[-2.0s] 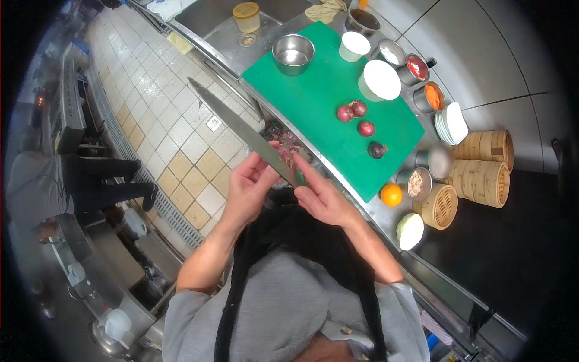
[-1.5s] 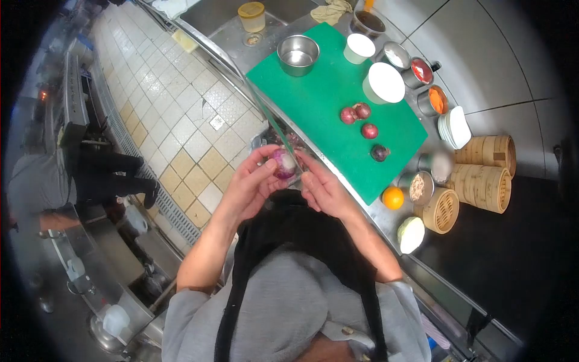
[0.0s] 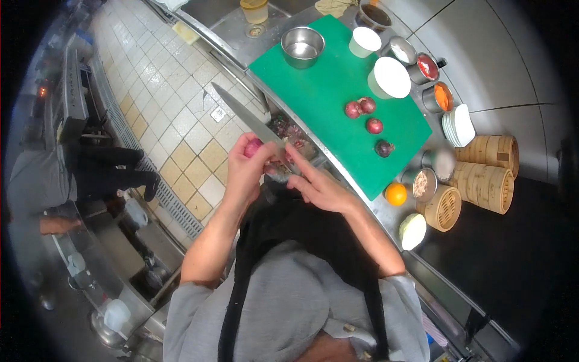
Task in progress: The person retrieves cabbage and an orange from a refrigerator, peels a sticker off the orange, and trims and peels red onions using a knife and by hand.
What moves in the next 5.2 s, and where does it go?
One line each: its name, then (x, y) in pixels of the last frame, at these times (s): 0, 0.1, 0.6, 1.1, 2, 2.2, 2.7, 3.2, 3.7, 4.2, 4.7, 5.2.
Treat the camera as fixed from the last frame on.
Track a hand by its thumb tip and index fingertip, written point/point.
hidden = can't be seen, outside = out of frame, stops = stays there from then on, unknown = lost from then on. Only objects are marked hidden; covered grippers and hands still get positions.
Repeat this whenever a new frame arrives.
large chef's knife: (259, 129) (256, 131) (260, 138) (261, 125) (253, 131) (261, 127) (283, 116) (276, 117) (269, 124) (240, 143) (240, 135) (258, 119)
small red onion: (255, 148) (252, 150) (254, 153) (272, 149) (274, 145) (274, 158) (295, 161) (272, 153) (262, 151) (269, 145) (276, 146) (275, 158)
left hand: (272, 144)/(267, 135) (269, 145)/(265, 139) (269, 149)/(267, 144) (265, 147)/(272, 131) (273, 156)/(270, 133) (283, 164)/(275, 141) (298, 176)/(285, 144) (271, 153)/(271, 136) (248, 149)/(265, 138) (262, 155)/(263, 133) (273, 157)/(271, 140) (262, 150)/(274, 135)
right hand: (292, 180)/(291, 146) (292, 184)/(290, 150) (292, 184)/(292, 154) (302, 178)/(304, 144) (298, 185)/(297, 152) (300, 182)/(300, 151) (308, 169)/(301, 147) (306, 166)/(296, 151) (305, 170)/(300, 145) (293, 192)/(295, 148) (293, 187)/(293, 146) (308, 179)/(294, 154)

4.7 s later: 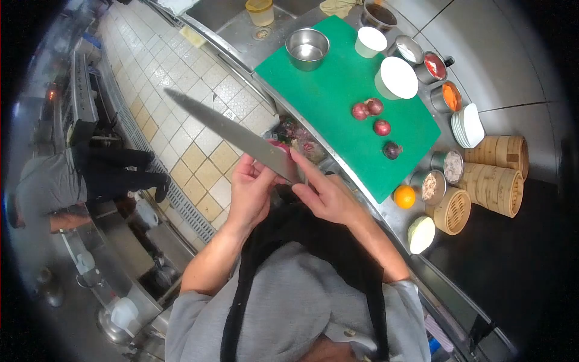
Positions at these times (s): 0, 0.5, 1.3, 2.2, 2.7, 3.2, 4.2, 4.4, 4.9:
large chef's knife: (244, 139) (261, 123) (241, 143) (284, 125) (284, 127) (254, 151) (303, 115) (310, 100) (332, 100)
small red onion: (280, 150) (279, 161) (278, 148) (286, 162) (277, 160) (284, 156) (285, 169) (290, 170) (276, 177)
left hand: (276, 161)/(275, 144) (266, 154)/(278, 139) (273, 154)/(278, 142) (277, 155)/(285, 146) (270, 160)/(275, 143) (270, 156)/(281, 142) (280, 169)/(284, 145) (288, 176)/(286, 152) (280, 180)/(274, 158)
right hand: (296, 190)/(297, 150) (311, 183)/(297, 158) (298, 195)/(297, 150) (319, 174)/(304, 151) (316, 174)/(309, 151) (308, 198)/(309, 149) (311, 184)/(326, 132) (308, 183)/(326, 130) (326, 163)/(340, 126)

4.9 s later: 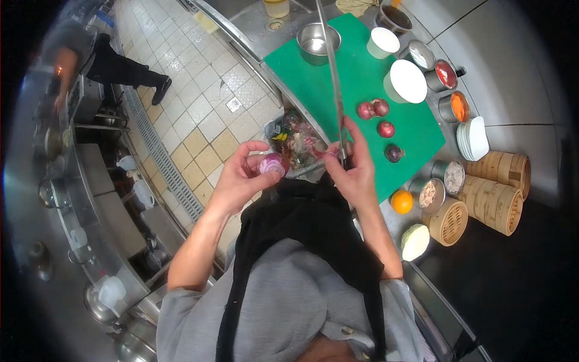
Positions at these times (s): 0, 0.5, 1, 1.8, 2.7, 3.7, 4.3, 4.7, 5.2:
large chef's knife: (337, 95) (295, 104) (260, 120) (240, 147) (239, 146) (250, 124) (257, 118) (300, 103) (283, 119)
small red onion: (273, 167) (267, 148) (268, 147) (269, 140) (276, 148) (272, 158) (277, 155) (273, 154) (267, 137)
left hand: (277, 170)/(273, 147) (270, 155)/(262, 133) (258, 143)/(264, 130) (272, 155)/(263, 129) (271, 165)/(268, 144) (269, 163)/(270, 144) (271, 162)/(273, 146) (278, 168)/(268, 142) (264, 146)/(263, 128)
right hand: (325, 158)/(344, 122) (310, 168)/(322, 132) (304, 180)/(310, 138) (293, 194)/(298, 147) (292, 194)/(293, 146) (292, 185)/(294, 143) (295, 176)/(292, 143) (327, 154)/(312, 137) (312, 171)/(308, 143)

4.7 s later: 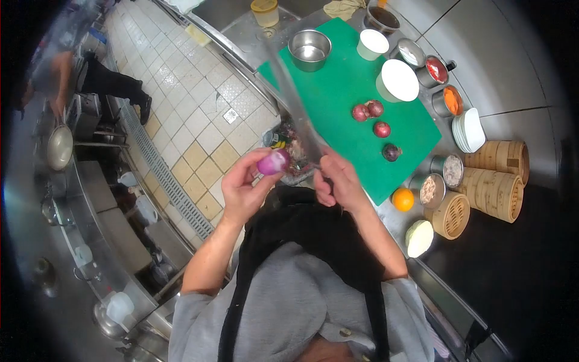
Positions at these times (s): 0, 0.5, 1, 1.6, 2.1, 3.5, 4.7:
large chef's knife: (296, 110) (280, 127) (253, 137) (280, 111) (254, 133) (421, 149) (265, 129)
small red onion: (273, 162) (266, 145) (279, 145) (287, 158) (284, 144) (325, 105) (325, 105)
dark-skinned red onion: (391, 152) (391, 152) (391, 152) (391, 152) (391, 152) (391, 150) (284, 142)
left hand: (279, 175)/(267, 150) (263, 154)/(261, 137) (282, 160)/(273, 139) (290, 167)/(283, 141) (282, 162)/(275, 134) (398, 154)/(397, 145) (283, 150)/(288, 134)
right hand: (325, 158)/(310, 143) (312, 175)/(306, 149) (298, 188)/(300, 150) (299, 168)/(311, 128) (294, 185)/(300, 143) (407, 204)/(417, 183) (303, 194)/(312, 156)

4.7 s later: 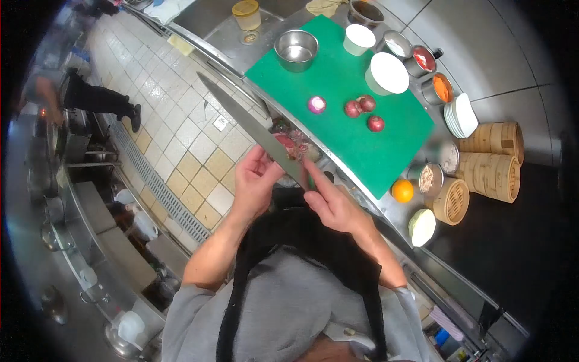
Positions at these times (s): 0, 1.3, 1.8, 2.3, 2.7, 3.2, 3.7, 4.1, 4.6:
large chef's knife: (261, 135) (283, 119) (281, 118) (295, 117) (280, 128) (270, 134) (269, 132) (278, 124) (296, 116)
dark-skinned red onion: (282, 148) (288, 153) (283, 150) (276, 162) (274, 153) (278, 149) (286, 151) (296, 152) (303, 159)
left hand: (282, 155)/(285, 138) (272, 161)/(282, 141) (280, 153)/(282, 140) (259, 165)/(271, 142) (259, 150)/(270, 136) (273, 144)/(277, 131) (282, 149)/(286, 138) (299, 165)/(284, 140) (298, 176)/(286, 148)
right hand: (306, 198)/(310, 158) (316, 169)/(301, 153) (314, 166)/(299, 150) (325, 159)/(306, 150) (308, 169)/(304, 150) (309, 183)/(307, 158) (310, 185)/(304, 159) (312, 176)/(302, 158) (321, 158)/(308, 168)

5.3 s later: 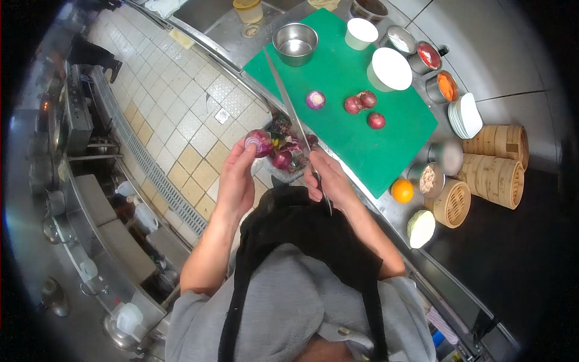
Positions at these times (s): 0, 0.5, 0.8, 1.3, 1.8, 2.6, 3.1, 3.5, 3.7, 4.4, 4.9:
large chef's knife: (294, 120) (274, 129) (257, 133) (253, 137) (280, 115) (293, 115) (269, 126) (244, 142) (245, 143) (268, 127) (239, 150)
dark-skinned red onion: (259, 143) (267, 146) (277, 146) (278, 151) (282, 154) (255, 141) (264, 141) (273, 142) (276, 147) (273, 150) (282, 152)
left hand: (251, 145)/(258, 134) (275, 155)/(265, 133) (282, 158)/(275, 135) (282, 166)/(277, 146) (290, 165)/(282, 143) (257, 149)/(248, 127) (253, 138)/(263, 130) (264, 146)/(269, 132) (268, 152)/(272, 137) (262, 148)/(274, 136) (262, 156)/(282, 148)
right hand: (313, 153)/(305, 160) (299, 172)/(302, 146) (295, 181)/(301, 143) (292, 185)/(295, 146) (312, 169)/(300, 151) (318, 164)/(308, 147) (309, 179)/(310, 143) (295, 189)/(297, 148) (295, 189)/(297, 148) (307, 184)/(307, 149) (296, 197)/(301, 150)

